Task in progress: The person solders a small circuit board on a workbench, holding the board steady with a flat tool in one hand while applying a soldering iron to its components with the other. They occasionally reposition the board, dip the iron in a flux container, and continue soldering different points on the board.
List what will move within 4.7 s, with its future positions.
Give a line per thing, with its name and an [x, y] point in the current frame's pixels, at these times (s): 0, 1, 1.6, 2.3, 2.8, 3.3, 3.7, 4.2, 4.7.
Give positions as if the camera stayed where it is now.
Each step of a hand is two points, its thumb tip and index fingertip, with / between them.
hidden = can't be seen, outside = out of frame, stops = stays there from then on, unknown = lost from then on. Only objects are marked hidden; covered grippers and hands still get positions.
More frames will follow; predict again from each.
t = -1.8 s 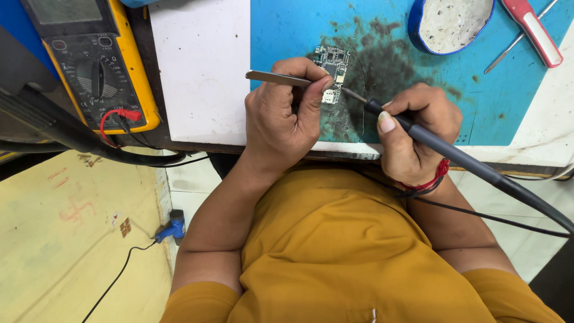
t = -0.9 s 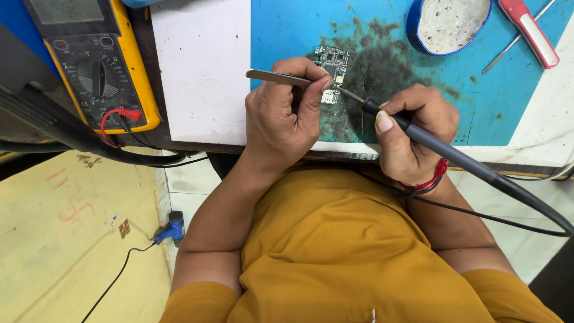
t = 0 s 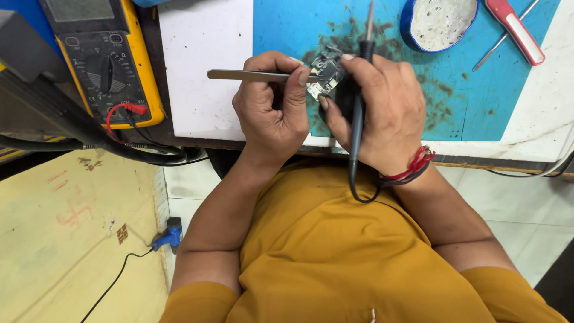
grey soldering iron: [361, 94] [401, 154] [401, 154] [403, 156] [401, 155] [401, 156] [410, 158] [403, 161] [402, 160]
flat metal tweezers: [258, 76] [277, 68] stops
left hand: [304, 70]/[292, 67] [311, 65]/[303, 64] stops
right hand: [328, 100]/[349, 56] [365, 123]/[374, 119] [363, 122]/[372, 118] [366, 125]/[375, 121] [364, 124]/[371, 120] [366, 121]/[377, 117] [370, 127]/[378, 116] [362, 122]/[369, 122] [362, 121]/[369, 122]

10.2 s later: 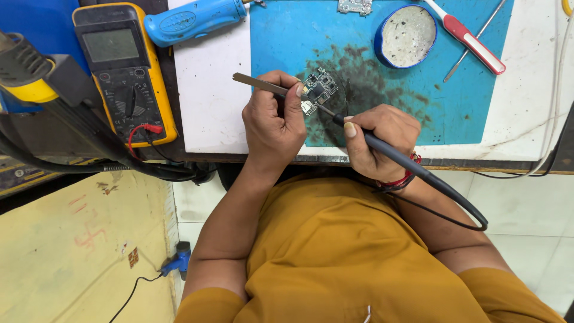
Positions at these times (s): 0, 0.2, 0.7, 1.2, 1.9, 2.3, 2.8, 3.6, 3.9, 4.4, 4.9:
grey soldering iron: [389, 151] [390, 151] [390, 150] [391, 150] [388, 146] [333, 122] [381, 105] [402, 116] stops
flat metal tweezers: [269, 87] [270, 87] [271, 86] [271, 85] [267, 84] [243, 125] [244, 85] [262, 71] stops
small green circuit board: [317, 91] [317, 91] [317, 91] [317, 91] [317, 91] [308, 98] [316, 80] stops
left hand: [300, 83]/[292, 82] [300, 84]/[292, 82] [299, 83]/[292, 81] [301, 83]/[294, 82] [296, 84]/[291, 83] [270, 114]/[260, 111] [281, 80]/[273, 75] [293, 67]/[285, 67] stops
right hand: [349, 119]/[356, 124] [349, 118]/[356, 123] [350, 118]/[356, 124] [351, 117]/[358, 125] [356, 117]/[357, 109] [325, 110]/[310, 79] [356, 84]/[371, 63] [350, 93]/[355, 95] stops

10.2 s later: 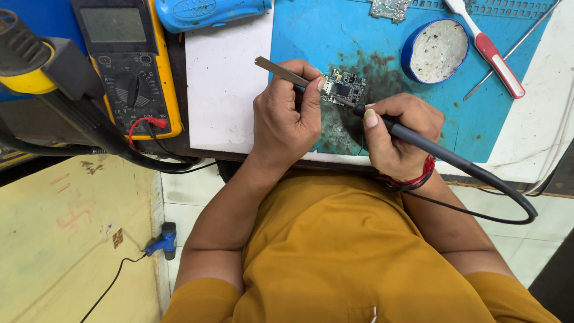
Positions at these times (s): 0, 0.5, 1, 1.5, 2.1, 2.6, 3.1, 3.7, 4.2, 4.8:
grey soldering iron: [421, 142] [421, 142] [419, 142] [403, 147] [391, 130] [416, 154] [416, 152] stops
small green circuit board: [342, 89] [342, 89] [342, 89] [342, 89] [332, 81] stops
right hand: [372, 109]/[375, 113] [372, 108]/[375, 113] [370, 109]/[373, 112] [371, 109]/[370, 99] [365, 107]/[387, 85] [371, 112]/[377, 114] [371, 109]/[377, 112] stops

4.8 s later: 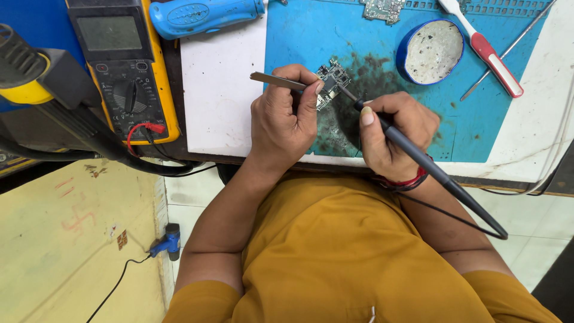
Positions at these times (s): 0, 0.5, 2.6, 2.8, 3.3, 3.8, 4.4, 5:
grey soldering iron: [412, 151] [410, 151] hidden hidden [437, 89] [437, 129] [412, 144] [408, 146]
flat metal tweezers: [285, 83] [286, 83] [238, 142] [240, 142] [246, 136] [264, 93] [295, 74] [299, 76]
red and white toothbrush: [483, 48] [483, 48] [483, 48] [483, 48] [500, 52] [518, 26] stops
left hand: [319, 82]/[310, 80] [319, 83]/[310, 81] [270, 124]/[260, 122] [270, 124]/[260, 121] [280, 118]/[270, 110] [313, 88]/[309, 76] [337, 81]/[332, 76] [337, 81]/[332, 76]

